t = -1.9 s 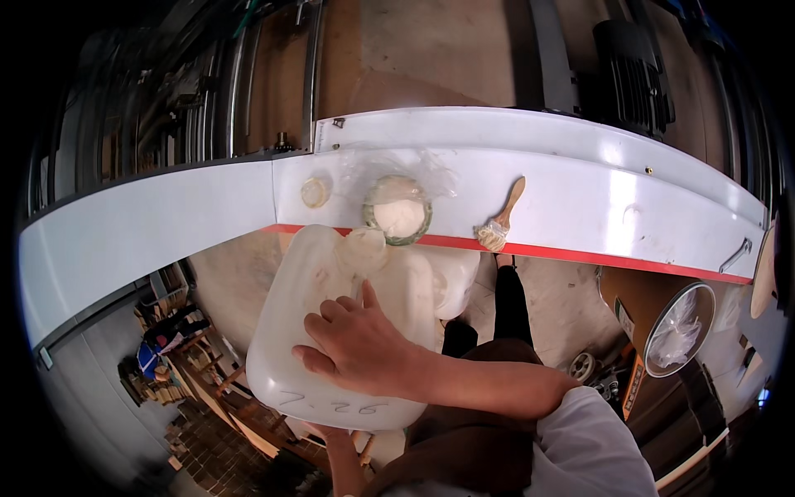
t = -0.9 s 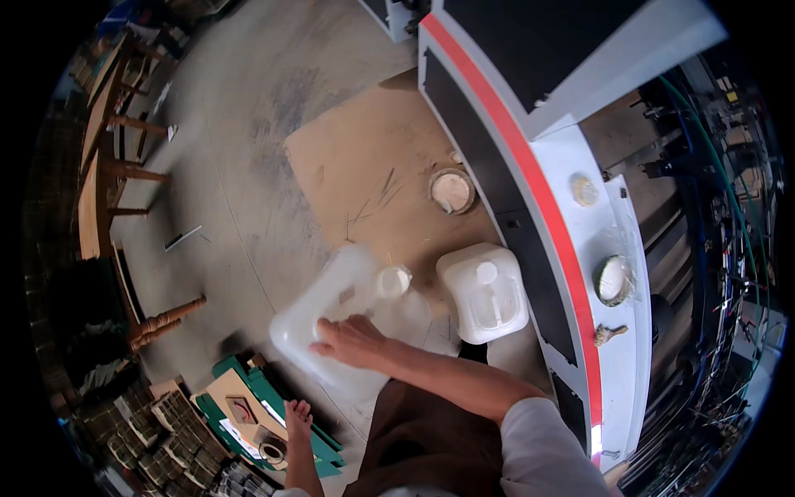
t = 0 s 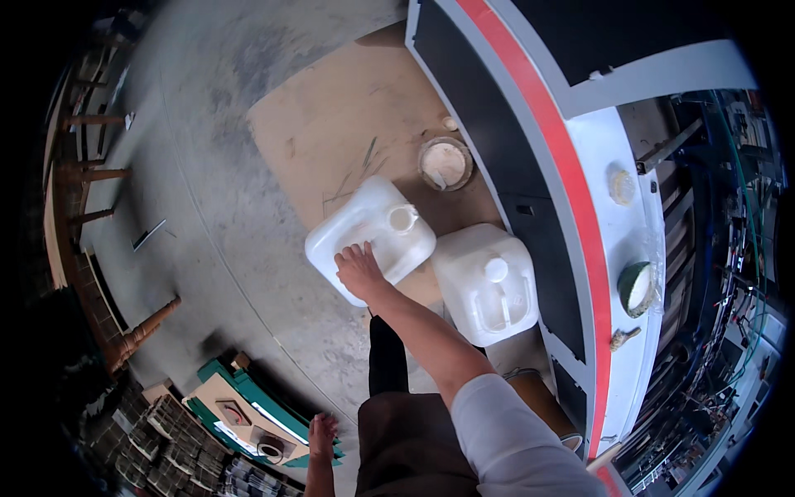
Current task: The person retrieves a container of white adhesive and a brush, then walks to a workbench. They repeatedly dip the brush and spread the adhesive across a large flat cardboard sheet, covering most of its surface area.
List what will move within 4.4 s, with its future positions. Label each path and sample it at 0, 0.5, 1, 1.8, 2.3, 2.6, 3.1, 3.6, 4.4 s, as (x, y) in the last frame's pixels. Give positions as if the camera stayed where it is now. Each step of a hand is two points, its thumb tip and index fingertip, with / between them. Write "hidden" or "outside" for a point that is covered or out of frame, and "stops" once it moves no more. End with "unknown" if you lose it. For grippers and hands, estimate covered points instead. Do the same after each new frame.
white jug cap: (620, 185) (620, 185) (586, 200) (398, 227) (391, 217) (429, 224) hidden hidden hidden
green bowl of white glue with plastic liner: (637, 288) (637, 288) (637, 288) (637, 288) (637, 288) (637, 288) (637, 288) (637, 287) (613, 362)
wooden-handled glue brush: (624, 337) (624, 337) (624, 337) (624, 337) (624, 337) (624, 337) (609, 338) (612, 325) (614, 377)
left hand: (316, 416)/(324, 414) (355, 387)/(359, 385) (410, 348)/(408, 338) (404, 243)/(380, 213) (388, 230)/(372, 197) (506, 263)/(506, 242) (654, 243)/(650, 231) (631, 258)/(614, 251) (613, 319)/(601, 298)
right hand: (341, 274)/(342, 260) (602, 203)/(618, 161) (578, 226)/(578, 182) (454, 347)/(462, 312) (523, 369)/(530, 351) (623, 351)/(628, 338) (612, 339)/(619, 334) (616, 323)/(604, 306) (613, 386)/(607, 369)

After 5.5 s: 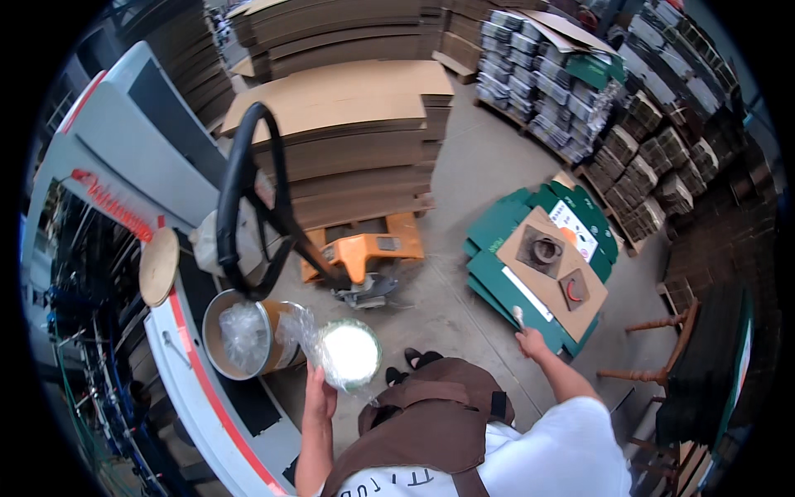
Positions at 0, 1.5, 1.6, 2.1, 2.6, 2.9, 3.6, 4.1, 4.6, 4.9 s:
green bowl of white glue with plastic liner: (349, 353) (504, 77) (506, 70) (508, 47) (486, 23) (468, 11) outside outside outside outside
wooden-handled glue brush: (519, 318) hidden hidden hidden (508, 44) (505, 49) (426, 2) (405, 5) (391, 7) outside
left hand: (321, 368)/(318, 346) (487, 82)/(482, 91) (491, 76)/(486, 85) (498, 49)/(491, 59) (477, 31)/(469, 40) (461, 17)/(454, 26) outside/(400, 6) outside outside outside
right hand: (514, 337)/(516, 343) (563, 182)/(559, 189) (544, 151)/(542, 159) (564, 126)/(565, 131) (513, 50)/(514, 55) (509, 53)/(508, 55) (430, 4)/(432, 7) (431, 24)/(433, 26) (387, 13)/(388, 14) outside/(335, 2)

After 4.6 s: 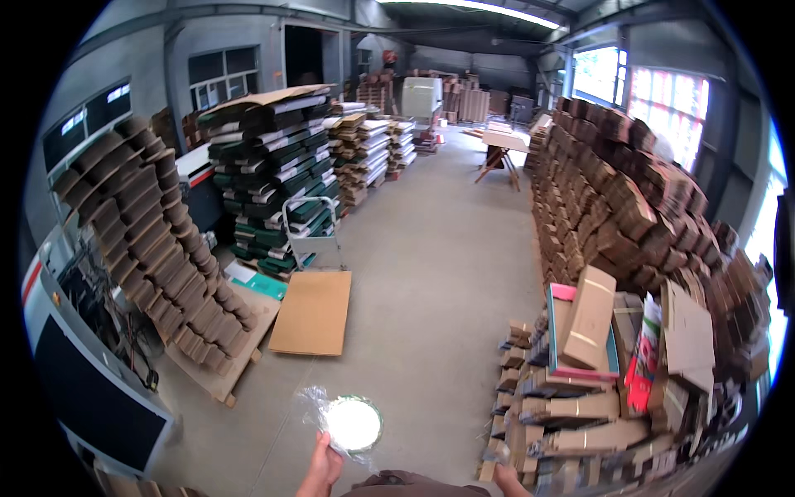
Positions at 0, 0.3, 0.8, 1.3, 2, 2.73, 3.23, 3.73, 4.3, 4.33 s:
green bowl of white glue with plastic liner: (353, 424) (326, 343) (367, 233) (368, 195) (381, 166) (389, 150) (406, 145) (426, 142) (450, 149) (451, 149)
wooden-handled glue brush: (502, 456) (413, 333) (423, 267) (429, 228) (429, 195) (429, 173) (437, 172) (449, 164) stops
left hand: (312, 440)/(315, 427) (303, 363)/(302, 358) (351, 246)/(350, 248) (357, 204)/(355, 208) (372, 173)/(371, 176) (381, 152)/(381, 156) (398, 147)/(399, 151) (420, 144)/(421, 147) (446, 150)/(448, 154) (447, 151)/(449, 155)
right hand: (476, 473)/(478, 474) (412, 347)/(411, 355) (465, 347)/(464, 351) (432, 232)/(432, 235) (451, 241)/(451, 242) (435, 173)/(433, 174) (442, 173)/(441, 173) (452, 164)/(451, 164) stops

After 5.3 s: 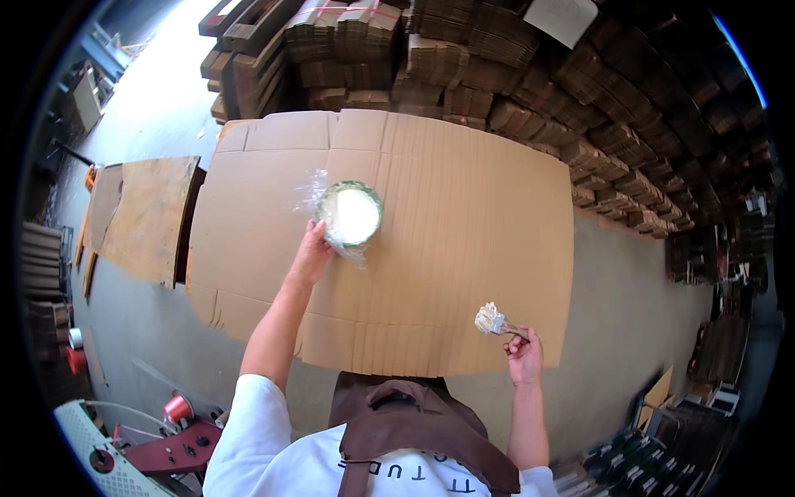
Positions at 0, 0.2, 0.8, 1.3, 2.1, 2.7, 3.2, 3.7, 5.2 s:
wooden-handled glue brush: (499, 324) (472, 289) (361, 209) (356, 211) (394, 196) (485, 210) (547, 235) (576, 214) (572, 317)
left hand: (320, 222)/(327, 213) (330, 223)/(333, 216) (325, 218)/(344, 217) (309, 245)/(330, 242) (295, 267)/(317, 261) (439, 315)/(443, 300) (472, 324)/(484, 299) (468, 325)/(478, 300) (462, 321)/(474, 296)
right hand: (534, 329)/(523, 327) (511, 287)/(503, 288) (356, 194)/(366, 195) (350, 197)/(361, 198) (417, 202)/(407, 209) (516, 231)/(508, 222) (543, 249)/(544, 242) (562, 223)/(560, 217) (575, 321)/(572, 319)

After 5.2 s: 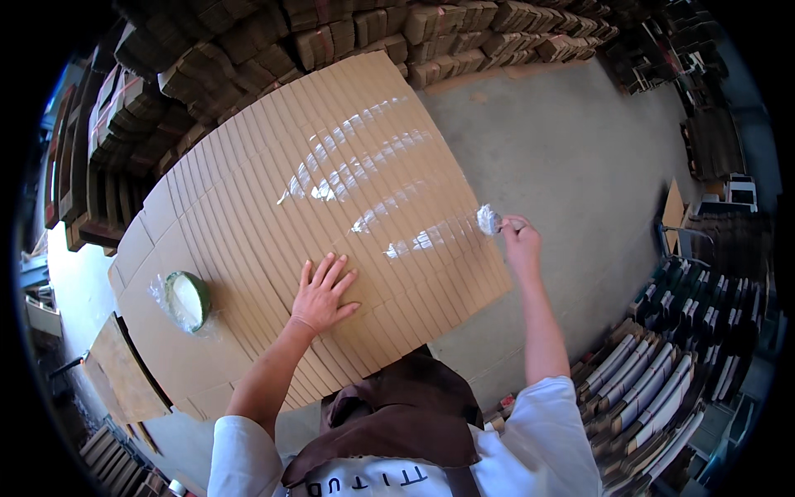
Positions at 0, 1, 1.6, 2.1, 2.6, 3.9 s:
wooden-handled glue brush: (494, 222) (197, 299) (197, 278) (193, 269) (395, 195) (429, 272)
left hand: (357, 307)/(353, 272) (375, 295)/(370, 262) (380, 282)/(375, 254) (376, 292)/(371, 262) (365, 304)/(359, 269) (354, 304)/(347, 266)
right hand: (499, 226)/(496, 224) (232, 302)/(212, 299) (200, 261)/(204, 264) (214, 259)/(209, 269) (403, 220)/(402, 204) (453, 285)/(448, 275)

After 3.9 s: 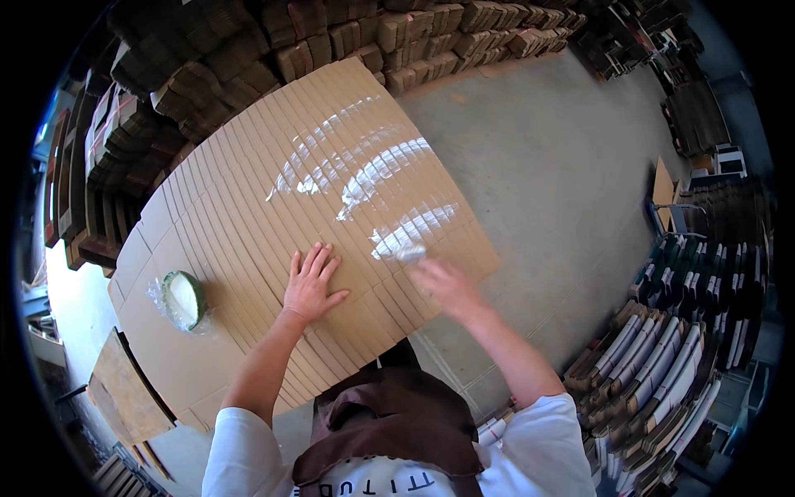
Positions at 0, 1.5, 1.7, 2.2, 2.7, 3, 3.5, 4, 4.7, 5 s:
wooden-handled glue brush: (414, 255) (424, 188) (492, 163) (514, 215) (492, 224) stops
left hand: (345, 295)/(335, 258) (343, 301)/(333, 264) (343, 297)/(333, 261) (434, 292)/(441, 274) (465, 272)/(472, 254) stops
right hand: (439, 265)/(433, 256) (439, 198)/(434, 189) (507, 175)/(502, 168) (495, 226)/(499, 222) (469, 243)/(475, 238) stops

